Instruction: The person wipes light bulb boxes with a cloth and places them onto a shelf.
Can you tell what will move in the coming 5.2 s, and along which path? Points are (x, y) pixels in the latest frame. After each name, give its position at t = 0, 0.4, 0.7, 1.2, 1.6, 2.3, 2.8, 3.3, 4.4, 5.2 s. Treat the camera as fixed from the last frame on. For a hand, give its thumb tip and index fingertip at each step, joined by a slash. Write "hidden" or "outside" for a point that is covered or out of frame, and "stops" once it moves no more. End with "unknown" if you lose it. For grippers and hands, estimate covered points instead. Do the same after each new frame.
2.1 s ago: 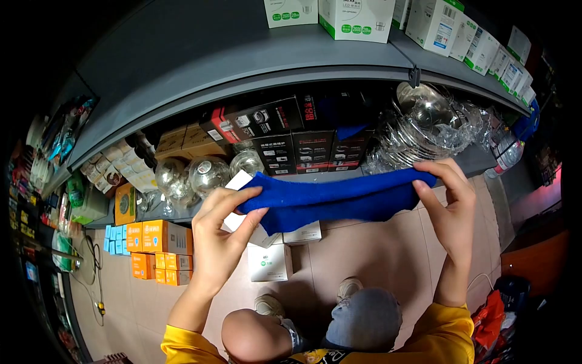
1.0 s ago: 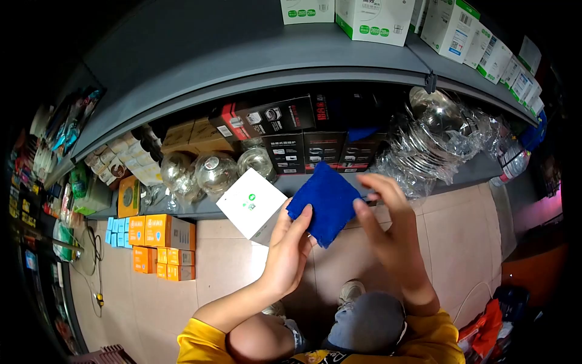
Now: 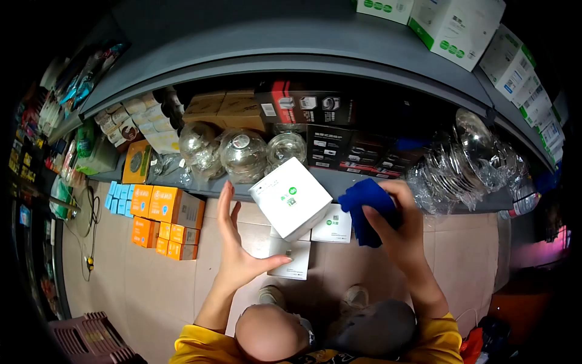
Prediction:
blue cloth: (368, 208) (293, 162) (291, 178) (277, 183) (259, 208) (281, 239) (313, 199) (273, 174) (288, 193) (272, 189)
left hand: (291, 260)/(225, 186) (307, 238)/(244, 187) (305, 237)/(246, 189) (304, 235)/(248, 189) (304, 236)/(259, 190) (297, 227)/(249, 192) (302, 233)/(245, 187) stops
right hand: (366, 207)/(373, 189) (303, 176)/(300, 156) (294, 193)/(291, 168) (280, 200)/(282, 169) (270, 218)/(254, 194) (301, 246)/(282, 230) (325, 211)/(318, 189) (282, 185)/(277, 162) (306, 204)/(291, 184) (292, 200)/(274, 180)

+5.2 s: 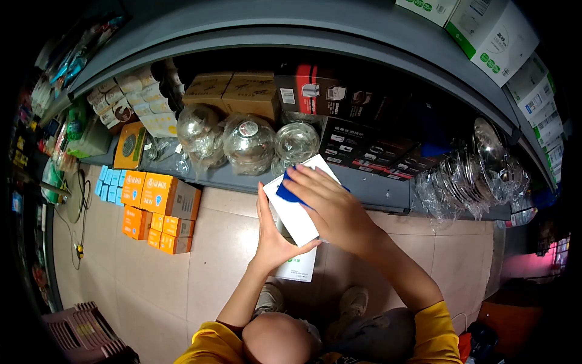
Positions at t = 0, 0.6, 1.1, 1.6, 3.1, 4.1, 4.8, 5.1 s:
blue cloth: (290, 189) (310, 263) (373, 233) (380, 202) (321, 248) (296, 317) (335, 250) hidden
white and green light bulb box: (301, 203) (308, 200) (304, 193) (325, 217) (308, 235) hidden hidden hidden
left hand: (318, 241)/(258, 185) (313, 234)/(252, 183) (312, 237)/(263, 181) (316, 225)/(288, 189) (253, 212)/(289, 192) unknown
right hand: (312, 203)/(293, 180) (328, 267)/(300, 262) (377, 242)/(364, 216) (375, 209)/(369, 175) (326, 254)/(311, 221) (311, 318)/(278, 307) (327, 259)/(315, 249) (310, 231)/(302, 218)

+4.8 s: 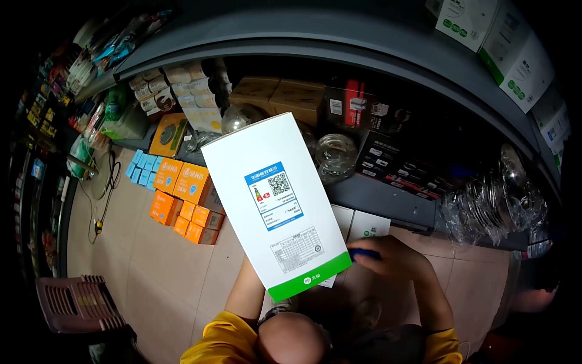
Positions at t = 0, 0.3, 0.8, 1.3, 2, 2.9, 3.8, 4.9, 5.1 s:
blue cloth: (364, 254) hidden hidden hidden hidden hidden (333, 239) stops
white and green light bulb box: hidden hidden hidden hidden hidden (319, 231) hidden (505, 32) (506, 31)
right hand: (354, 263)/(344, 252) (340, 236)/(334, 223) (321, 244)/(317, 225) (318, 251)/(314, 228) (320, 250)/(317, 226) (358, 292)/(379, 223) unknown

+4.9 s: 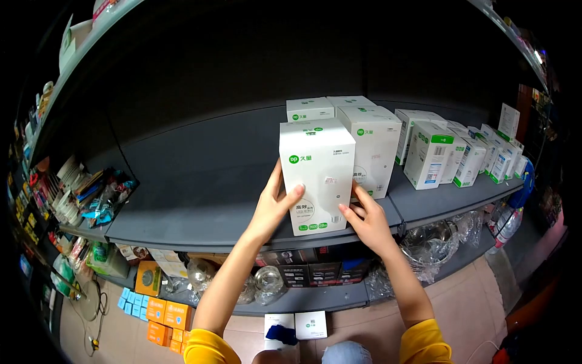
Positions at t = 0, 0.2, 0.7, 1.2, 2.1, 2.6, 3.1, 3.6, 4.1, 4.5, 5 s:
white and green light bulb box: (317, 178) (317, 178) (316, 172) (319, 165) (321, 196) stops
left hand: (305, 186)/(285, 161) (308, 213)/(277, 183) (308, 208)/(297, 187) (310, 199)/(294, 173) (280, 200)/(253, 167) (108, 348)/(60, 291) outside/(70, 322) outside/(86, 323) (127, 358)/(110, 315) (281, 328)/(279, 317) (306, 345)/(303, 310)
right hand: (341, 208)/(347, 181) (347, 216)/(355, 191) (343, 224)/(351, 195) (340, 218)/(351, 190) (336, 246)/(335, 226) (291, 318)/(284, 306) (294, 328)/(290, 319) (293, 329)/(289, 319) (292, 329)/(289, 320) (311, 321)/(308, 313) (322, 341)/(326, 308)

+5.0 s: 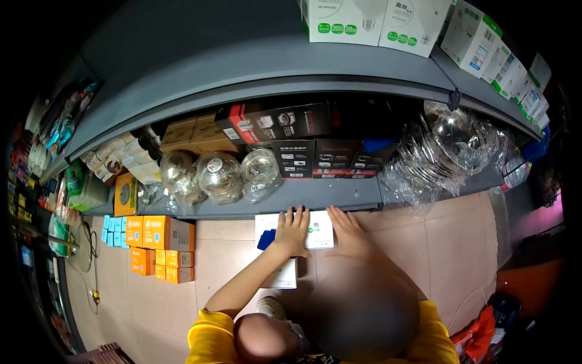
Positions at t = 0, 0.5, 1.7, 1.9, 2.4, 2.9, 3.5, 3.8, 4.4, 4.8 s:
white and green light bulb box: (317, 229) (317, 231) (330, 236) (330, 237) (329, 238) (328, 238) (330, 239) (329, 239) (351, 233) (336, 234)
left hand: (308, 259)/(305, 211) (303, 255)/(302, 210) (308, 253)/(320, 213) unknown
right hand: (327, 254)/(334, 209) (327, 253)/(329, 210) (336, 262)/(354, 221) (336, 260)/(353, 219) (335, 263)/(351, 220) (336, 261)/(351, 219) (336, 261)/(351, 219) (337, 260)/(351, 221) (363, 265)/(386, 202) (359, 286)/(390, 173)

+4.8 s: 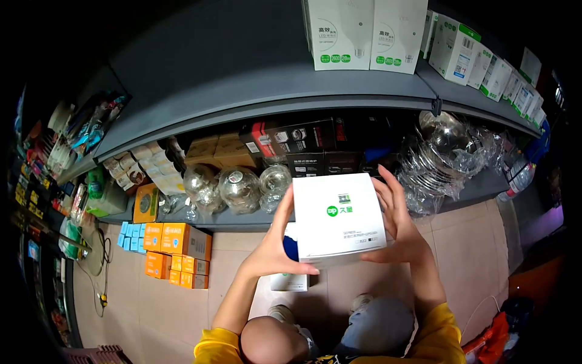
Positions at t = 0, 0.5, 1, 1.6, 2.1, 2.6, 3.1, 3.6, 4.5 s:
blue cloth: (291, 248) (291, 248) (291, 248) (286, 244) (309, 183) (283, 191) (265, 203) (260, 225) (279, 221)
white and green light bulb box: (339, 218) (258, 219) (191, 219) (230, 216) (262, 222) (277, 232) (280, 233) (284, 231) (265, 224)
left hand: (315, 272)/(292, 187) (253, 262)/(229, 209) (203, 247)/(156, 235) (249, 251)/(191, 233) (277, 260)/(213, 224) (289, 269)/(228, 224) (297, 268)/(240, 222) (296, 272)/(239, 223) (286, 262)/(216, 226)
right hand: (361, 263)/(381, 167) (286, 254)/(290, 149) (273, 233)/(270, 215) (291, 249)/(285, 236) (305, 178)/(305, 164) (285, 198)/(283, 173) (268, 219)/(261, 196) (273, 240)/(255, 226) (286, 232)/(273, 220)

